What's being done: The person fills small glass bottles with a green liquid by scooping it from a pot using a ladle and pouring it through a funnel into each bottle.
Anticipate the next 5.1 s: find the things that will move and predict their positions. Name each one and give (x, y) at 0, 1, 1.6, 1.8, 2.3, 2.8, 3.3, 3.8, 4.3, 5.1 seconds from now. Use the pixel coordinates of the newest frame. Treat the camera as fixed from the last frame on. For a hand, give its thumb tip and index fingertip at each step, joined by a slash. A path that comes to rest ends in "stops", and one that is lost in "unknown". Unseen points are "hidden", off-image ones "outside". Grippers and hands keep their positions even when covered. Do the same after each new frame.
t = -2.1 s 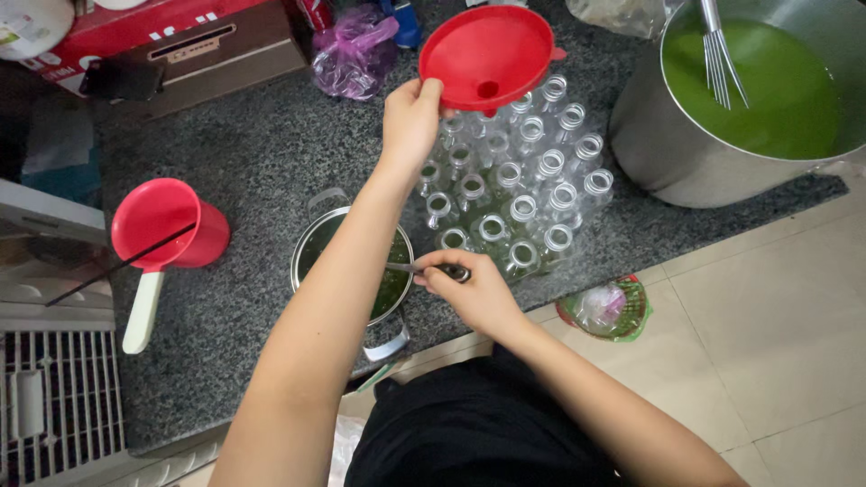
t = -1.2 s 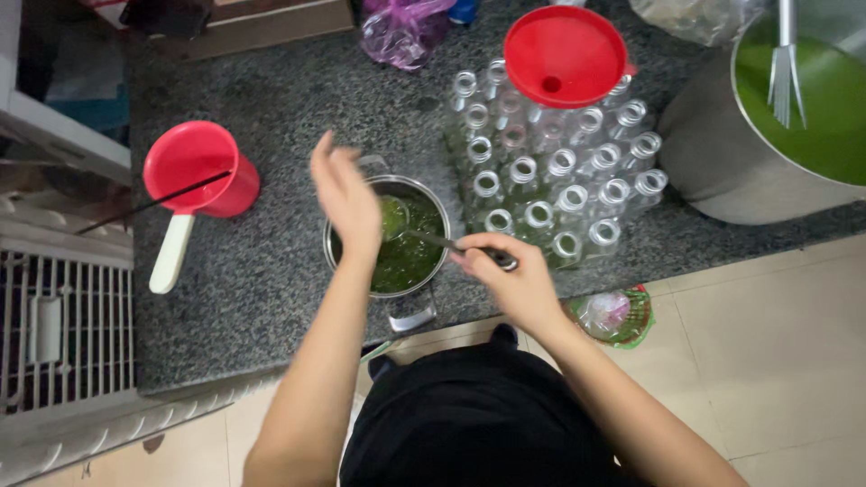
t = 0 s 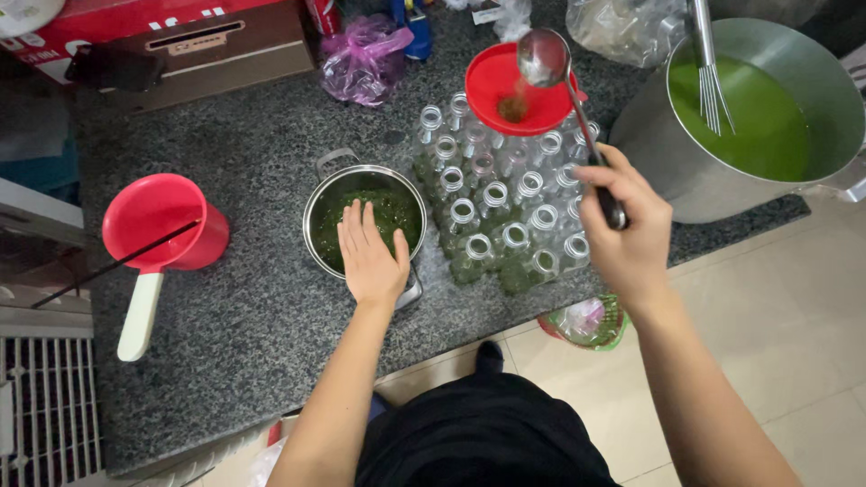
red plastic funnel: (520, 89) (520, 89) (520, 89) (520, 89) (520, 89) (520, 89) (520, 89) (520, 89) (539, 102) (508, 65)
steel ladle with black handle: (582, 122) (397, 251) (388, 272) (395, 272) (416, 239) (439, 236) (426, 235) (423, 245) (449, 252) (460, 248)
left hand: (397, 231)/(366, 203) (382, 280)/(310, 249) (385, 278)/(312, 247) (386, 276)/(313, 245) (366, 261)/(304, 242) (355, 265)/(294, 255) (359, 268)/(301, 255) (358, 263)/(301, 244) (503, 111)/(479, 112) (468, 89)/(469, 97)
right hand: (585, 191)/(583, 172) (412, 303)/(404, 288) (420, 293)/(413, 287) (423, 291)/(416, 284) (452, 269)/(444, 257) (475, 247)/(463, 241) (457, 263)/(450, 253) (462, 254)/(451, 250) (473, 259)/(461, 254) (483, 259)/(468, 256)

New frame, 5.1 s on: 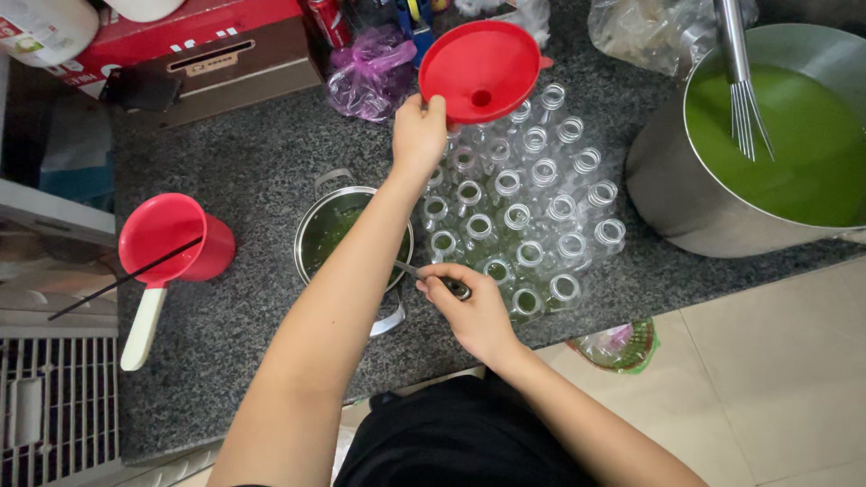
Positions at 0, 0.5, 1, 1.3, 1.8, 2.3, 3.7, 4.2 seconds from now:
steel ladle with black handle: (409, 268) (396, 271) (392, 224) (467, 124) (508, 119) (386, 230) (362, 281) (366, 277)
left hand: (437, 97)/(443, 104) (348, 150)/(344, 137) (343, 261)/(311, 243) (368, 259)/(336, 234) (374, 261)/(346, 237) (357, 266)/(331, 244) (357, 282)/(306, 271) (358, 282)/(306, 272)
right hand: (431, 281)/(419, 276) (421, 281)/(411, 275) (439, 234)/(427, 226) (534, 161)/(524, 147) (512, 193)/(505, 173) (420, 295)/(410, 274) (382, 328)/(374, 314) (380, 319)/(372, 307)

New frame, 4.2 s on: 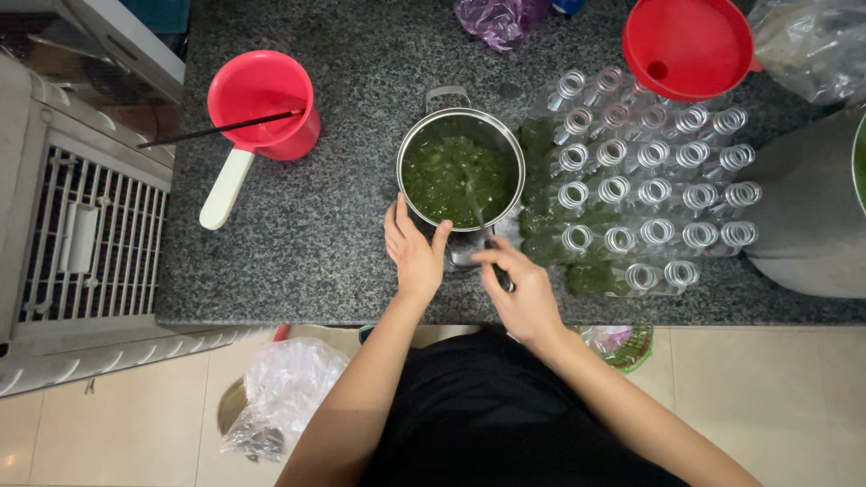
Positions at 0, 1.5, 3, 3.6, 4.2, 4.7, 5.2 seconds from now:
red plastic funnel: (687, 46) (687, 46) (687, 46) (685, 50) (741, 24) (743, 46) (743, 46)
steel ladle with black handle: (482, 222) (481, 229) (509, 218) (573, 221) (584, 235) (578, 228) (608, 181)
left hand: (450, 223)/(397, 196) (448, 224)/(395, 197) (437, 209)/(395, 188) (643, 54)/(592, 62) (679, 45)/(676, 44) (677, 57)/(634, 33) (445, 168)/(420, 143)
right hand: (485, 270)/(478, 255) (505, 243)/(494, 233) (555, 240)/(541, 230) (612, 250)/(592, 238) (609, 258)/(589, 245) (605, 251)/(586, 239) (661, 207)/(638, 193)

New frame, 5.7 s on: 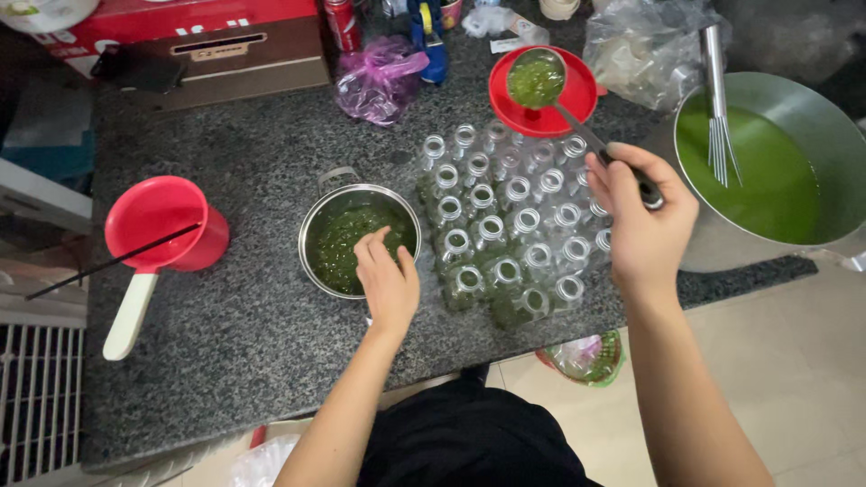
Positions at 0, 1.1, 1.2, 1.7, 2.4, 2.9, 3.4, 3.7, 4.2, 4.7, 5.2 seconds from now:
red plastic funnel: (543, 92) (543, 92) (543, 92) (543, 92) (543, 92) (543, 92) (548, 94) (559, 84) (568, 105) (559, 119) (563, 118)
steel ladle with black handle: (585, 133) (404, 255) (396, 268) (399, 266) (410, 259) (566, 221) (736, 215) (752, 174) (669, 135) (631, 144) (591, 160)
left hand: (403, 250)/(385, 228) (364, 275)/(308, 266) (368, 274)/(311, 266) (367, 274)/(312, 267) (364, 274)/(310, 267) (417, 153)/(402, 131) (511, 104)/(510, 114) (517, 100)/(517, 106) (519, 125)/(521, 134) (514, 134)/(514, 144) (495, 133)/(492, 133)
right hand: (618, 164)/(611, 153) (413, 304)/(408, 285) (410, 308)/(404, 292) (430, 286)/(422, 279) (453, 266)/(442, 260) (630, 242)/(610, 232) (820, 244)/(798, 233) (847, 194)/(818, 185) (736, 149)/(717, 139) (643, 185)/(642, 169) (602, 228)/(605, 212)

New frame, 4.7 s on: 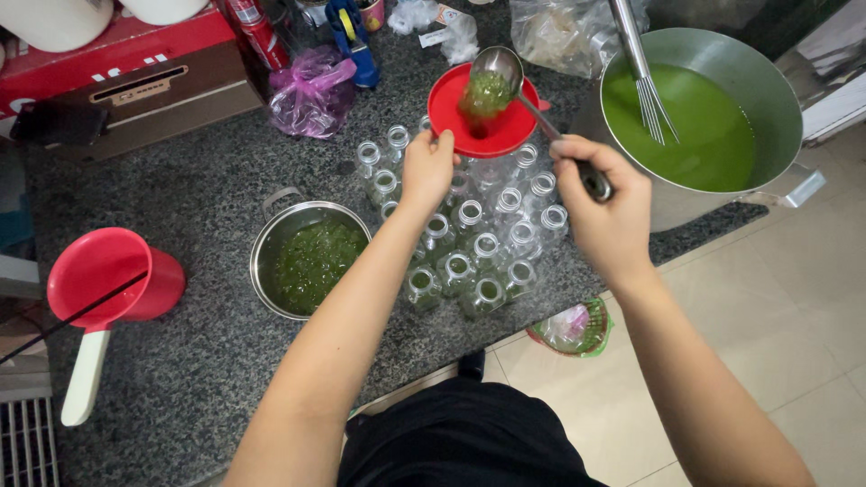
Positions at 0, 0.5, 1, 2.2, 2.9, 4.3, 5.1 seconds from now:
red plastic funnel: (483, 108) (483, 107) (472, 112) (472, 112) (493, 116) (507, 138) (502, 135)
steel ladle with black handle: (544, 124) (505, 146) (354, 277) (365, 263) (575, 136) (567, 164) (352, 281)
left hand: (448, 130)/(452, 139) (427, 132)/(427, 132) (285, 289)/(245, 283) (298, 289)/(247, 290) (463, 128)/(455, 138) (461, 145)/(476, 157) (328, 291)/(264, 281)
right hand: (562, 162)/(559, 147) (528, 211)/(528, 196) (375, 317)/(371, 300) (407, 264)/(397, 258) (638, 133)/(621, 133) (576, 240)/(571, 221) (374, 313)/(375, 301)

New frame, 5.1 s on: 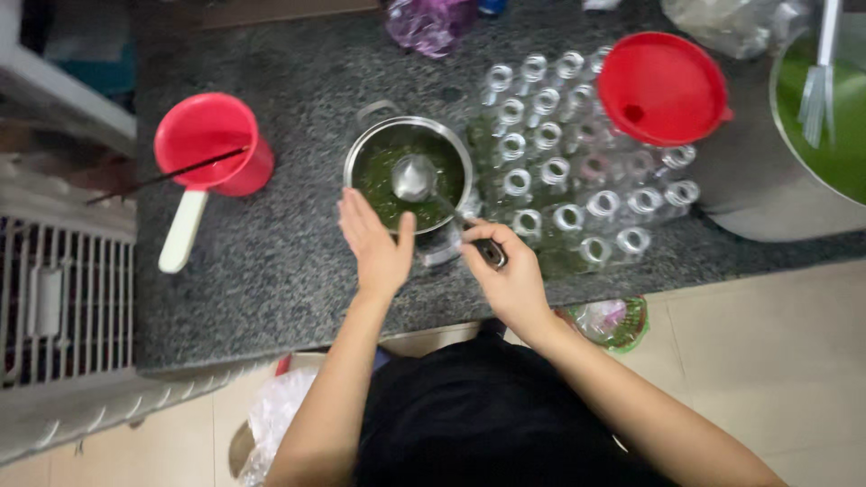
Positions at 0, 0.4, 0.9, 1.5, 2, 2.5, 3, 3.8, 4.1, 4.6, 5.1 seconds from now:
red plastic funnel: (662, 89) (662, 89) (662, 89) (662, 89) (662, 89) (664, 102) (694, 121) (678, 142) (683, 137) stops
steel ladle with black handle: (449, 211) (432, 210) (433, 223) (447, 221) (698, 179) (856, 161) (845, 180) (791, 187) (792, 183) (550, 226) (455, 202)
left hand: (409, 216)/(351, 189) (422, 237)/(356, 201) (422, 241)/(363, 200) (420, 242)/(363, 203) (485, 188)/(472, 167) (609, 115)/(598, 120) (622, 122)/(627, 150) (625, 135)/(608, 148) (627, 130)/(610, 135) (418, 195)/(381, 177) (416, 228)/(407, 224)
right hand: (464, 249)/(466, 238) (443, 268)/(436, 259) (462, 264)/(460, 257) (484, 245)/(477, 234) (774, 198)/(755, 182) outside outside (776, 286)/(780, 269) (786, 276)/(791, 264) (587, 278)/(580, 261) (460, 258)/(452, 246)

